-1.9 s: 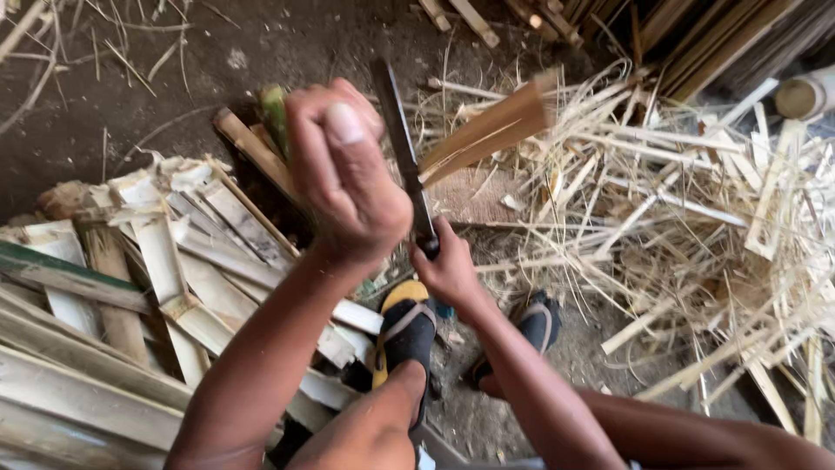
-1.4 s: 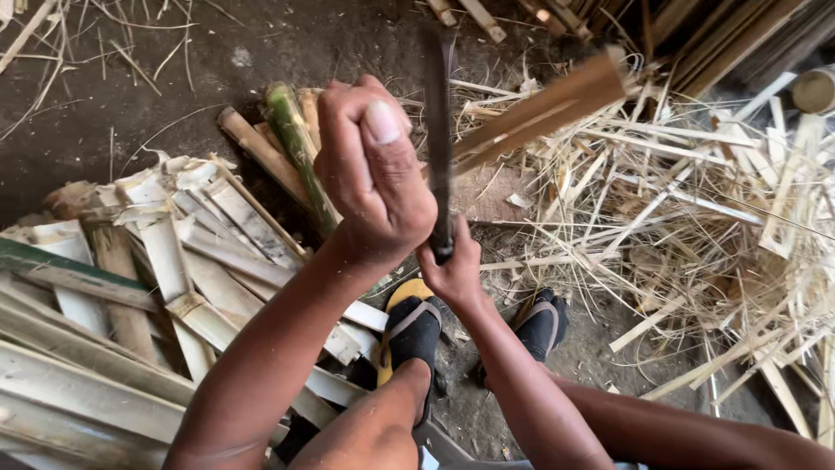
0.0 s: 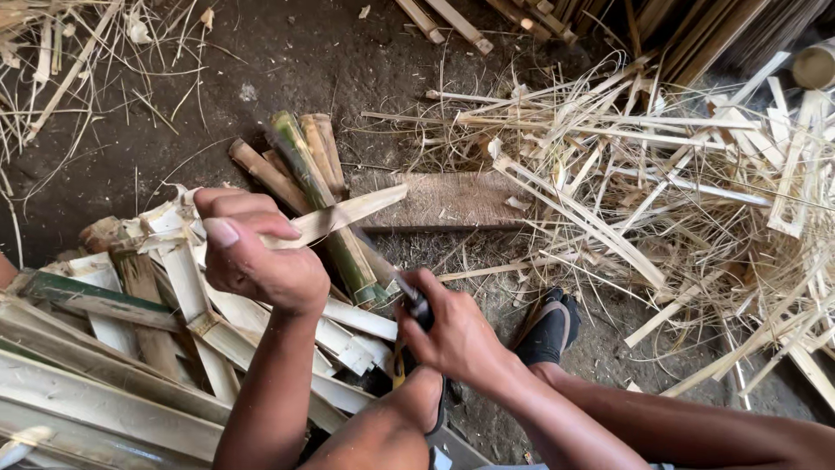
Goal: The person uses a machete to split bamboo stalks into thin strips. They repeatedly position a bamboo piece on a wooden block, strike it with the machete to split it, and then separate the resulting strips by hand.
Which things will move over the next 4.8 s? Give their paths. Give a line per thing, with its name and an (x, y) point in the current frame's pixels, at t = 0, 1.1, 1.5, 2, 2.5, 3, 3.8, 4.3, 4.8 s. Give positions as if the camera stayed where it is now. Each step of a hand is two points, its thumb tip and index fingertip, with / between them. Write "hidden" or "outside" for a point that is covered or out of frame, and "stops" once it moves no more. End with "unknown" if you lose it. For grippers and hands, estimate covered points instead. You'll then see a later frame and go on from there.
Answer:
machete with dark handle: (378, 265) (424, 224) (420, 211) (368, 212) (416, 238) (337, 233) (429, 224) (375, 244) (436, 223)
pale bamboo slat: (326, 219) (283, 215) (282, 201) (304, 206) (278, 204) (269, 204) (279, 207) (311, 209) (290, 197)
left hand: (213, 225)/(280, 232) (151, 203)/(225, 224) (133, 184)/(209, 219) (198, 186)/(246, 238) (131, 178)/(196, 223) (111, 185)/(170, 224) (113, 185)/(188, 193) (268, 210)/(263, 205) (208, 186)/(217, 191)
right hand: (403, 315)/(404, 281) (433, 267)/(436, 253) (431, 266)/(439, 258) (409, 304)/(418, 290) (430, 273)/(431, 260) (409, 298)/(406, 264) (447, 273)/(457, 261) (414, 314)/(426, 299) (454, 276)/(459, 263)

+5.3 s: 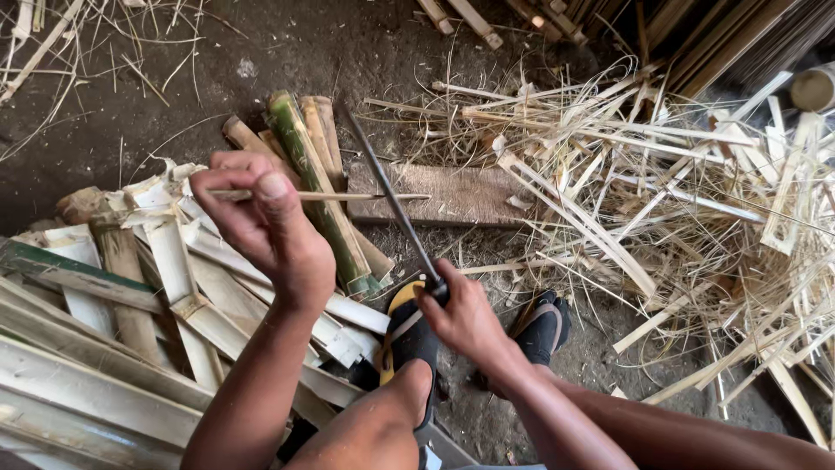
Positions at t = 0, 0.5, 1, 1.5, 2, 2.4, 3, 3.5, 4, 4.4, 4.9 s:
machete with dark handle: (394, 202) (434, 208) (440, 209) (456, 233) (501, 208) (463, 218) (447, 220) (435, 222) (423, 184) (409, 166) (417, 202)
pale bamboo slat: (313, 196) (299, 187) (434, 214) (371, 263) (382, 199) (343, 169) (376, 204) (361, 155) (355, 138) (359, 120) (361, 188)
left hand: (277, 175)/(263, 185) (212, 147)/(211, 167) (310, 158)/(362, 181) (403, 208)/(413, 215) (369, 176)/(378, 160) (365, 145)/(361, 140) (270, 188)/(286, 208) (321, 135)/(300, 141) (350, 111)/(323, 119) (372, 102)/(336, 93) (327, 187)/(333, 176)
right hand: (415, 293)/(423, 278) (449, 263)/(456, 249) (457, 269)/(462, 254) (458, 265)/(462, 254) (478, 257)/(487, 255) (467, 283)/(477, 273) (455, 261)/(462, 256) (446, 269)/(454, 258) (448, 264)/(457, 252) (442, 270)/(455, 262) (444, 288)/(451, 280)

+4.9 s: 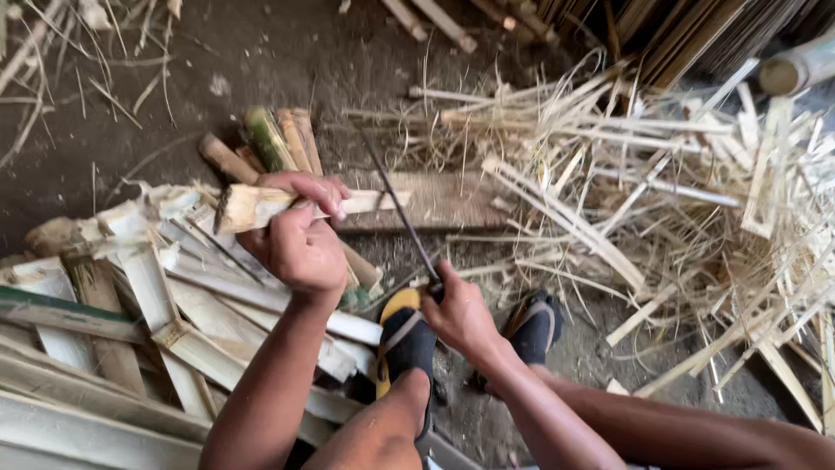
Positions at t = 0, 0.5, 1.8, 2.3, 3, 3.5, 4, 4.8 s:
machete with dark handle: (399, 211) (413, 229) (376, 224) (355, 237) (402, 195) (424, 170) (408, 172) (454, 139)
pale bamboo slat: (320, 205) (300, 225) (254, 195) (278, 209) stops
curved bamboo slat with tan skin: hidden hidden hidden hidden (282, 252) (307, 141) (307, 104) (396, 204)
left hand: (303, 202)/(308, 191) (303, 235)/(314, 236) (280, 199)/(256, 195) (291, 245)/(291, 237) (255, 262)/(278, 258) (340, 131)/(334, 124) (321, 87)/(337, 94) (422, 205)/(404, 211)
right hand: (431, 295)/(438, 287) (434, 292)/(445, 275) (396, 289)/(411, 283) (384, 299)/(399, 290) (415, 271)/(429, 268) (434, 255)/(449, 246) (418, 241)/(428, 232) (479, 314)/(482, 291)

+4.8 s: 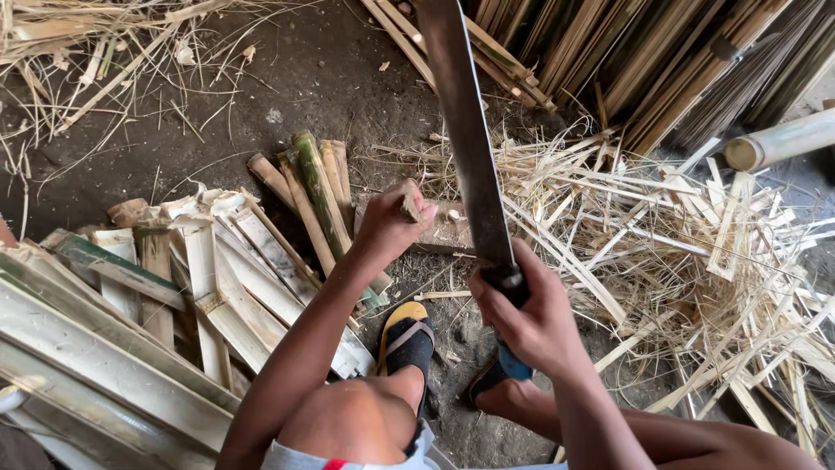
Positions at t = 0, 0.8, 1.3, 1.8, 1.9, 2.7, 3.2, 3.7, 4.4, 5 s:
machete with dark handle: (470, 144) (442, 157) (452, 162) (452, 156) (453, 155) (493, 176) (454, 163) (416, 198) (414, 198) (407, 189)
curved bamboo slat with tan skin: (411, 206) (433, 213) (437, 206) (441, 206) (442, 205) (447, 200) (451, 150) (449, 138) (367, 128) (367, 120)
thin split bamboo offcut: hidden hidden hidden hidden hidden hidden (515, 95) (515, 46) (492, 112) (498, 120)
left hand: (433, 210)/(417, 212) (446, 215)/(435, 206) stops
right hand: (478, 290)/(481, 271) (463, 297)/(467, 279) (468, 295)/(497, 282) (464, 276)/(493, 267) (466, 278)/(493, 268) (527, 302)/(546, 281) (485, 254)/(499, 242) (441, 256)/(451, 244) (425, 261)/(435, 252) (419, 252)/(431, 238)

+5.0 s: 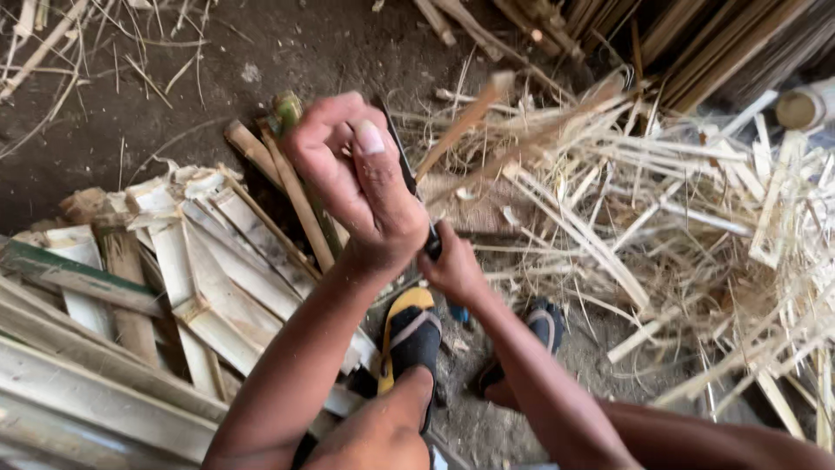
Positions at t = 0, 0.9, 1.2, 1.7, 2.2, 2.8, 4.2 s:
machete with dark handle: (410, 183) (416, 188) (435, 210) (462, 230) (403, 226) (409, 198) (417, 242)
curved bamboo slat with tan skin: (352, 137) (356, 144) (375, 185) (386, 180) (372, 222) (352, 210) (360, 208)
thin split bamboo offcut: (522, 137) (610, 112) stops
left hand: (366, 130)/(359, 105) (369, 125)/(376, 106) (318, 117)/(350, 117) (335, 138)/(347, 156) (306, 217)/(320, 230) (267, 212)/(293, 224) (264, 188)/(311, 218)
right hand: (425, 251)/(438, 235) (423, 253)/(436, 236) (448, 266)/(456, 256) (471, 285)/(480, 275) (423, 311)/(443, 300) (438, 290)/(454, 280) (448, 318)/(462, 304)

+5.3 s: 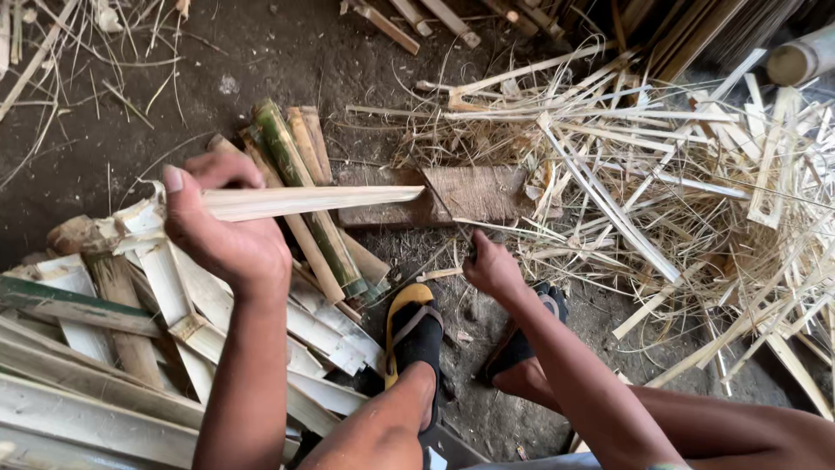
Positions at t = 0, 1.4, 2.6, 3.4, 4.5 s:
machete with dark handle: (447, 215) (362, 180) (438, 218) (454, 255) (435, 224)
curved bamboo slat with tan skin: (300, 200) (328, 178) (347, 250) (316, 186) (320, 223)
left hand: (168, 170)/(221, 175) (337, 180)/(303, 180) (330, 172)/(315, 168) (180, 166)/(234, 161) (166, 234)/(263, 252)
right hand: (474, 257)/(476, 246) (414, 312)/(428, 298) (457, 275)/(462, 257) (450, 287)/(462, 283) (447, 273)/(457, 265)

